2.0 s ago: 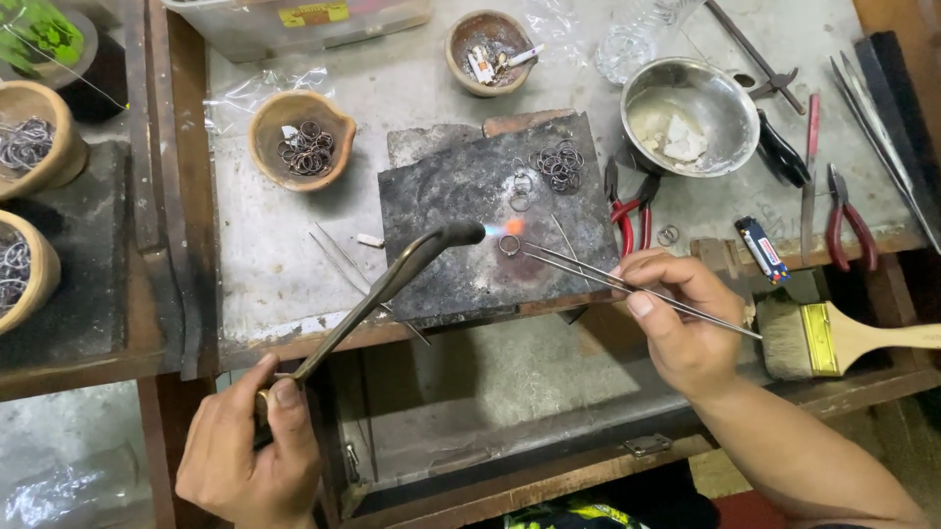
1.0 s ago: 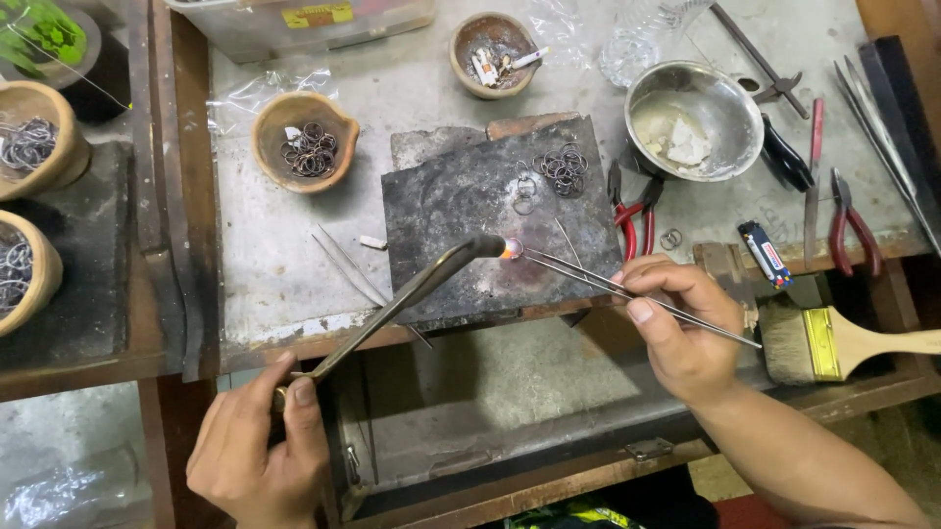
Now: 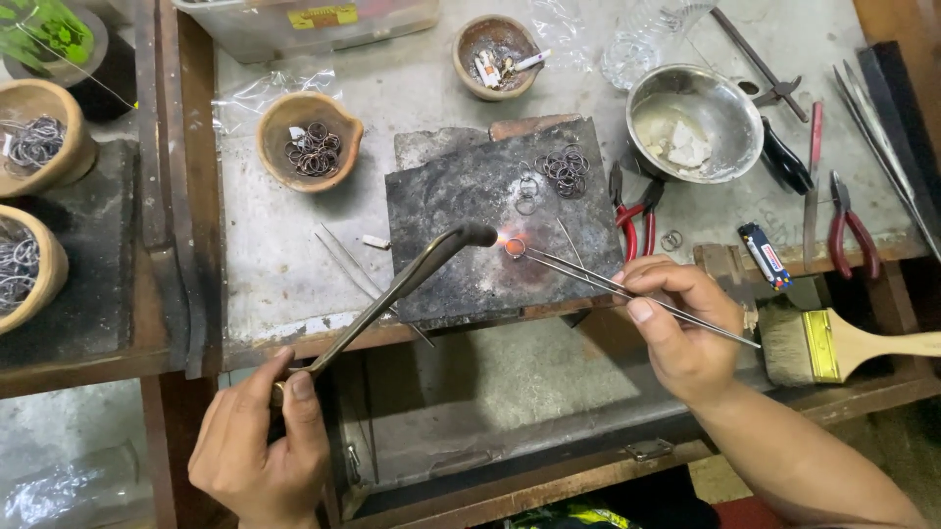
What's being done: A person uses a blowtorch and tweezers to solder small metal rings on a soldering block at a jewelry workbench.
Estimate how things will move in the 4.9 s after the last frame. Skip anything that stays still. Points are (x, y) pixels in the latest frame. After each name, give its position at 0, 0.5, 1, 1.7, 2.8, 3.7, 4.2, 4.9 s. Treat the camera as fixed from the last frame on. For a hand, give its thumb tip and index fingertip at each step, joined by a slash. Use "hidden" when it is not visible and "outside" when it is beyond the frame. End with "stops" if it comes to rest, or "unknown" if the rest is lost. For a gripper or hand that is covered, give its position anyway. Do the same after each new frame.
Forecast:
brass blowtorch: (391, 295) (396, 301) (390, 297) (382, 296) (367, 295) (373, 298) (373, 298) (352, 296)
left hand: (297, 372)/(284, 353) (297, 373)/(287, 354) (290, 373)/(285, 354) (285, 374)/(274, 355) (272, 380)/(262, 357) (276, 382)/(263, 361) (276, 380)/(264, 359) (255, 384)/(252, 360)

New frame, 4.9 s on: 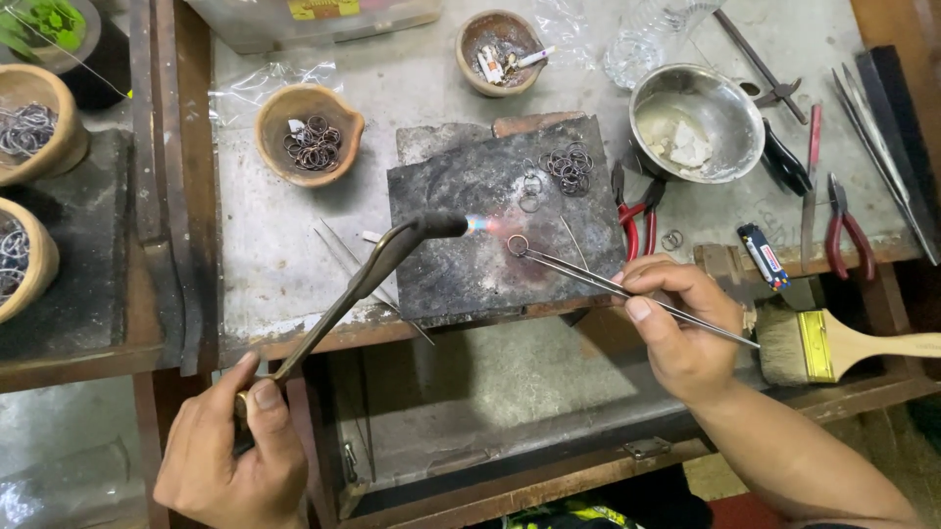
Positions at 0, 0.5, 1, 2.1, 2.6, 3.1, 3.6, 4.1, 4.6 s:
brass blowtorch: (354, 292) (369, 298) (360, 292) (393, 289) (418, 300) (387, 296) (366, 299) (358, 295) (334, 291)
long steel tweezers: (641, 298) (641, 298) (642, 297) (643, 297) (642, 298) (641, 298) (639, 298) (683, 294) (679, 301)
left hand: (256, 381)/(252, 356) (264, 381)/(256, 356) (259, 381)/(253, 356) (298, 367)/(284, 348) (318, 369)/(308, 350) (290, 372)/(278, 352) (263, 380)/(259, 359) (253, 382)/(253, 360) (237, 382)/(236, 360)
right hand: (633, 300)/(632, 289) (634, 302)/(630, 290) (633, 302)/(630, 290) (634, 299)/(632, 290) (633, 299)/(631, 290) (634, 301)/(631, 289) (632, 301)/(629, 289) (675, 291)/(678, 279) (662, 291)/(665, 282)

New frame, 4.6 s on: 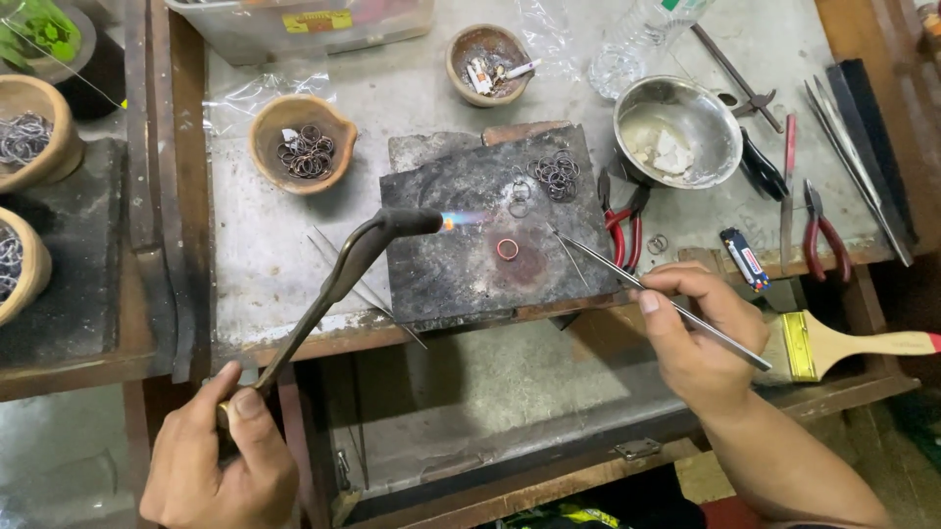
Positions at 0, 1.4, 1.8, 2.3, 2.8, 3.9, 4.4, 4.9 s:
brass blowtorch: (328, 295) (387, 315) (388, 313) (392, 315) (385, 310) (389, 307) (339, 290) (274, 290)
long steel tweezers: (663, 301) (646, 288) (647, 289) (647, 288) (646, 287) (676, 279) (655, 293) (632, 279)
thin solder wire: (569, 256) (547, 287) (545, 285) (545, 285) (544, 283) (570, 247) stops
left hand: (231, 386)/(229, 365) (276, 391)/(262, 363) (278, 388)/(263, 362) (283, 389)/(268, 363) (275, 387)/(265, 361) (282, 385)/(267, 359) (247, 384)/(238, 360) (201, 393)/(195, 370)
right hand: (647, 292)/(649, 283) (642, 286)/(630, 275) (639, 284)/(630, 275) (639, 285)/(630, 274) (636, 283)/(629, 274) (668, 272)/(664, 258) (650, 297)/(656, 279) (614, 276)/(616, 265)

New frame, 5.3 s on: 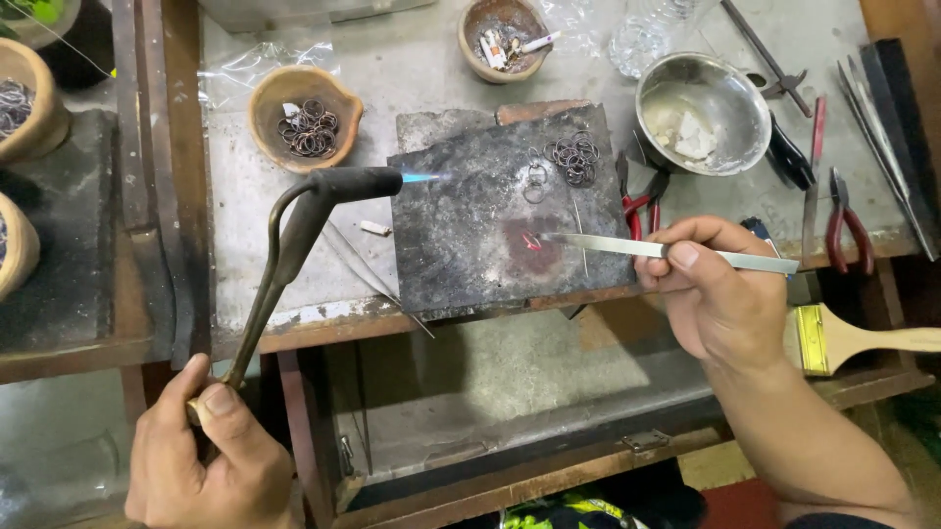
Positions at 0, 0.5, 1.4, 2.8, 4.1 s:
brass blowtorch: (278, 279) (279, 279) (279, 277) (266, 277) (354, 283)
long steel tweezers: (673, 253) (678, 259) (700, 267) (667, 251) (683, 276)
small metal ring: (531, 241) (552, 267) (567, 274) hidden hidden
small metal ring: (534, 193) (534, 193) (534, 193) (534, 193) (532, 244)
left hand: (203, 388)/(194, 359) (204, 383)/(197, 358) (209, 385)/(200, 357) (198, 383)/(191, 361) (250, 374)/(247, 350)
right hand: (674, 249)/(662, 243) (695, 260)/(681, 252) (719, 274)/(706, 265) (647, 248)/(659, 233) (662, 275)/(665, 257)

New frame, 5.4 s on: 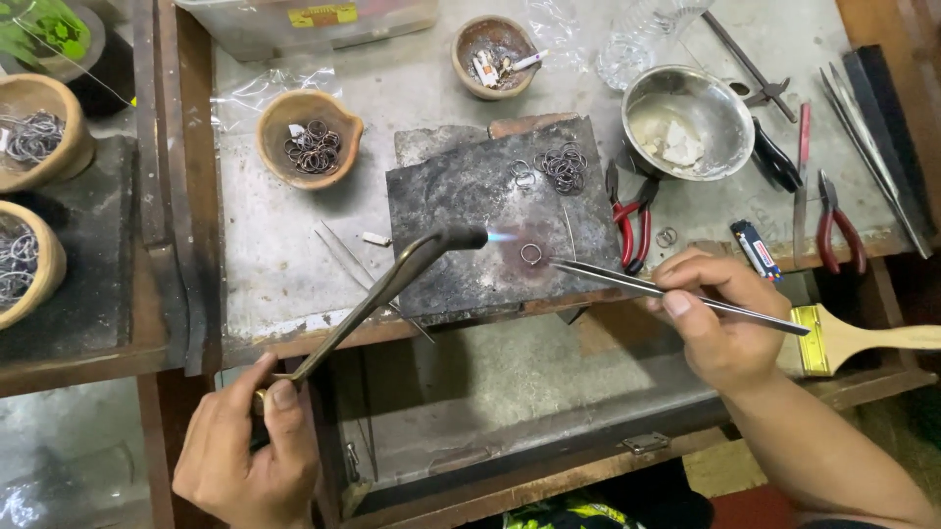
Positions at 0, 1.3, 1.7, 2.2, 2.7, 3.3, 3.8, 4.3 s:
brass blowtorch: (376, 297) (415, 308) (405, 300) (408, 300) (406, 302) (397, 302) stops
long steel tweezers: (679, 295) (640, 327) stops
left hand: (276, 379)/(269, 356) (315, 377)/(303, 355) (305, 373)/(292, 352) (308, 373)/(295, 352) (308, 374)/(295, 353) (300, 375)/(287, 354) stops
right hand: (670, 294)/(666, 285) (625, 330)/(631, 322) stops

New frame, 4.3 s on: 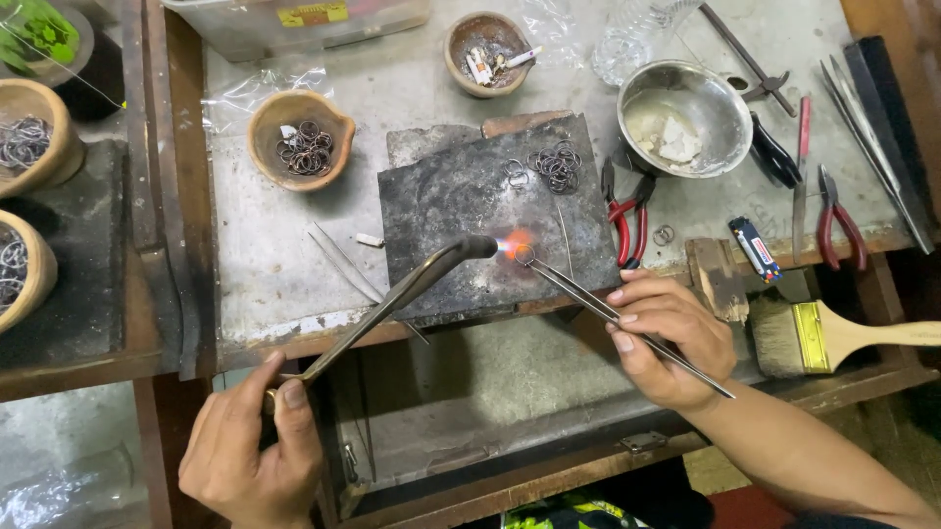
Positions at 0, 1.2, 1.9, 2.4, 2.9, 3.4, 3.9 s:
brass blowtorch: (388, 304) (381, 311) (381, 313) (372, 307) (387, 320) (379, 307) (296, 293)
long steel tweezers: (631, 328) (631, 328) (629, 327) (630, 327) (628, 329) (629, 327) (668, 308)
left hand: (289, 381)/(278, 359) (277, 386)/(267, 363) (273, 386)/(264, 363) (269, 386)/(260, 362) (273, 390)/(268, 366) (276, 389)/(265, 360) (225, 390)/(219, 365)
right hand: (618, 331)/(621, 324) (617, 331)/(621, 324) (615, 331)/(619, 324) (614, 330)/(620, 322) (612, 329)/(619, 324) (615, 329)/(619, 324) (649, 303)/(660, 290)

